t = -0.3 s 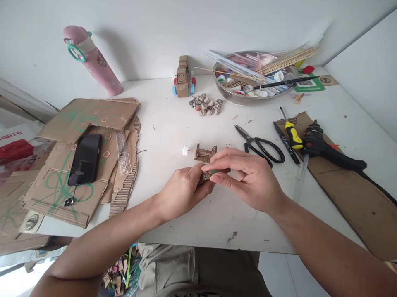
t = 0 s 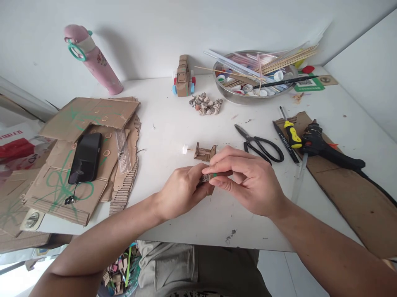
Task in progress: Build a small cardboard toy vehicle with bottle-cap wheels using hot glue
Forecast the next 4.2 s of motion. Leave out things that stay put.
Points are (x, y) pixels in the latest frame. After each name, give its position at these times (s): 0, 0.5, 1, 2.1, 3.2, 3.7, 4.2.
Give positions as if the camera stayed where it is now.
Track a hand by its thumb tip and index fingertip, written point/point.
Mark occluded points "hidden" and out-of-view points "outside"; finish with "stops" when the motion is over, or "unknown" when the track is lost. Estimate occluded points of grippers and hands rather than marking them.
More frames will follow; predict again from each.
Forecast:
cardboard strip with green marks and black print: (211, 177) (211, 174) (213, 161) (230, 119) (218, 131) stops
left hand: (210, 179)/(206, 185) (203, 179)/(207, 178) (214, 166)/(203, 174) unknown
right hand: (206, 176)/(199, 178) (202, 177)/(198, 177) (203, 164)/(201, 165) (233, 114)/(239, 112) unknown

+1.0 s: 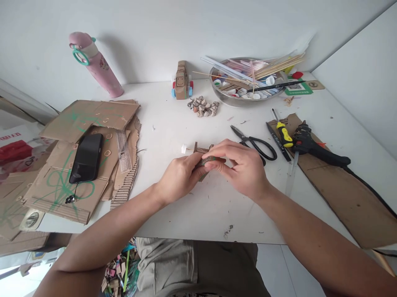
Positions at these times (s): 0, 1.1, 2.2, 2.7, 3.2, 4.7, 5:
cardboard strip with green marks and black print: (211, 161) (226, 121) (215, 133) (215, 133) (215, 133) (202, 143) (202, 144)
right hand: (201, 160)/(200, 162) (229, 115)/(235, 114) unknown

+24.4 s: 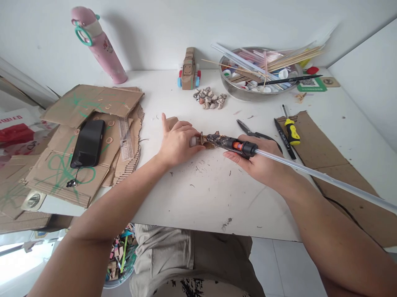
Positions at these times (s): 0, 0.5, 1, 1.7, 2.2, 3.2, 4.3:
black hot glue gun: (234, 146) (236, 146) (238, 148) (259, 132) (259, 132) (263, 134) (342, 107)
right hand: (219, 149)/(240, 154) (219, 150)/(242, 155) (220, 153)/(242, 157) (247, 132)/(257, 151) (242, 131)/(257, 152) (242, 136)/(262, 152) (297, 111)/(312, 132)

